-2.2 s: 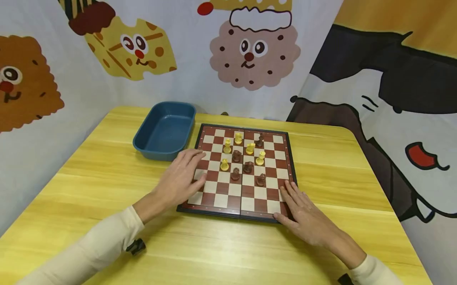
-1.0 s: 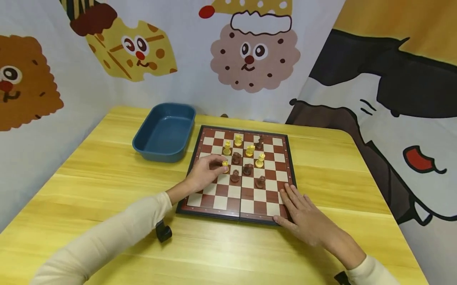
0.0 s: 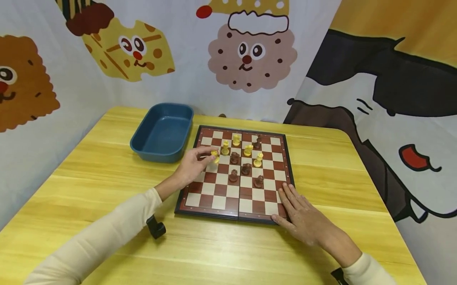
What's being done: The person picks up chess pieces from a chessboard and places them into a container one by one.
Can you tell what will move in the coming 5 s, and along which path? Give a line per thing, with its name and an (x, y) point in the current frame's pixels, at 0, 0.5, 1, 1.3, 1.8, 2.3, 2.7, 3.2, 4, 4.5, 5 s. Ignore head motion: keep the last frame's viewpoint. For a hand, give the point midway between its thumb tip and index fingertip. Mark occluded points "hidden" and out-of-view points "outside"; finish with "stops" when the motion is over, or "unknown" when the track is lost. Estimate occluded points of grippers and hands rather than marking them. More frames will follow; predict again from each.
cream chess pawn: (215, 158) (207, 155) (195, 149) (190, 147) (176, 140) (171, 141) (165, 139) (155, 136) stops
left hand: (218, 154) (210, 151) (198, 145) (193, 143) (177, 135) (170, 133) (175, 132) (194, 144) (220, 159) (235, 172) (239, 175)

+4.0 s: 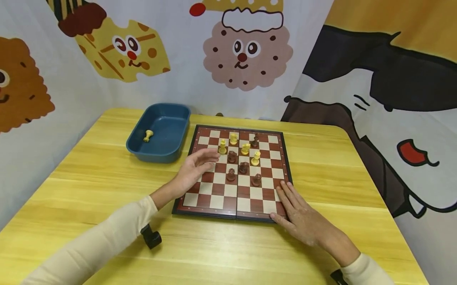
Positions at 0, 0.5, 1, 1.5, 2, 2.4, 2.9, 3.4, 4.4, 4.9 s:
dark brown chess pawn: (231, 175) (231, 175) (231, 174) (231, 173) (230, 172) (227, 170) (212, 162) (198, 154) (167, 139) hidden
left hand: (217, 158) (232, 171) (236, 174) (236, 174) (236, 170) (233, 169) (219, 161) (203, 152) (172, 136) (170, 134)

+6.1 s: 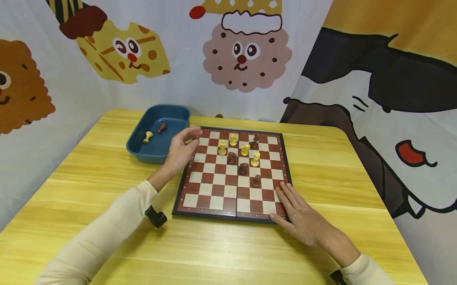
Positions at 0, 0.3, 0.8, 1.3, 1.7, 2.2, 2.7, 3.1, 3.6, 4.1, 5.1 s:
tall cream chess queen: (222, 148) (222, 148) (222, 148) (223, 147) (223, 147) (222, 146) (214, 140) (203, 134) (186, 127) (170, 124) hidden
left hand: (201, 134) (208, 138) (217, 136) (227, 146) (227, 146) (226, 142) (219, 137) (207, 131) (188, 124) (170, 116) (190, 122)

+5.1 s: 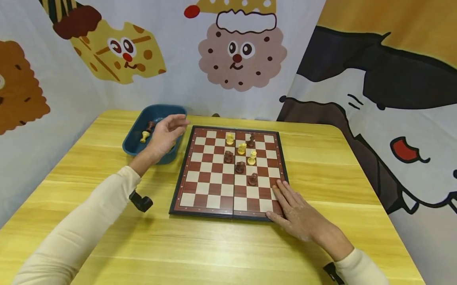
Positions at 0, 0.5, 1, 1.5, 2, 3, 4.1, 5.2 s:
tall dark brown chess piece: (228, 157) (228, 157) (228, 157) (228, 157) (229, 157) (224, 151) (174, 127) hidden
left hand: (186, 121) (199, 129) (217, 137) (227, 149) (232, 153) (228, 148) (175, 123) (188, 123)

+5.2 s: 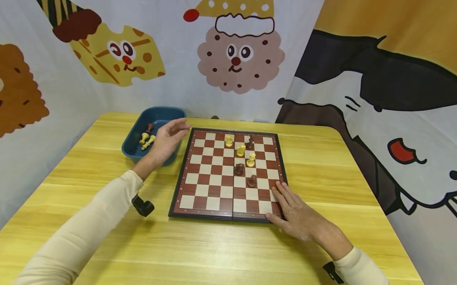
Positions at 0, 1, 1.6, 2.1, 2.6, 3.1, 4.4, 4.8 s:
cream chess knight: (229, 141) (229, 141) (229, 141) (229, 141) (230, 141) (228, 141) (200, 123) (182, 121)
left hand: (188, 124) (219, 135) (226, 134) (232, 133) (234, 138) (231, 138) (203, 120) (185, 117)

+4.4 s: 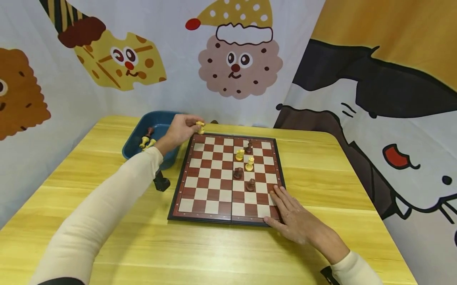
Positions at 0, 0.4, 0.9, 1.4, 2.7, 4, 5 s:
cream chess knight: (201, 127) (183, 125) (165, 127) (157, 130) hidden (158, 147) (158, 147)
left hand: (203, 124) (185, 121) (166, 124) (159, 126) (185, 130) (219, 161) (244, 172)

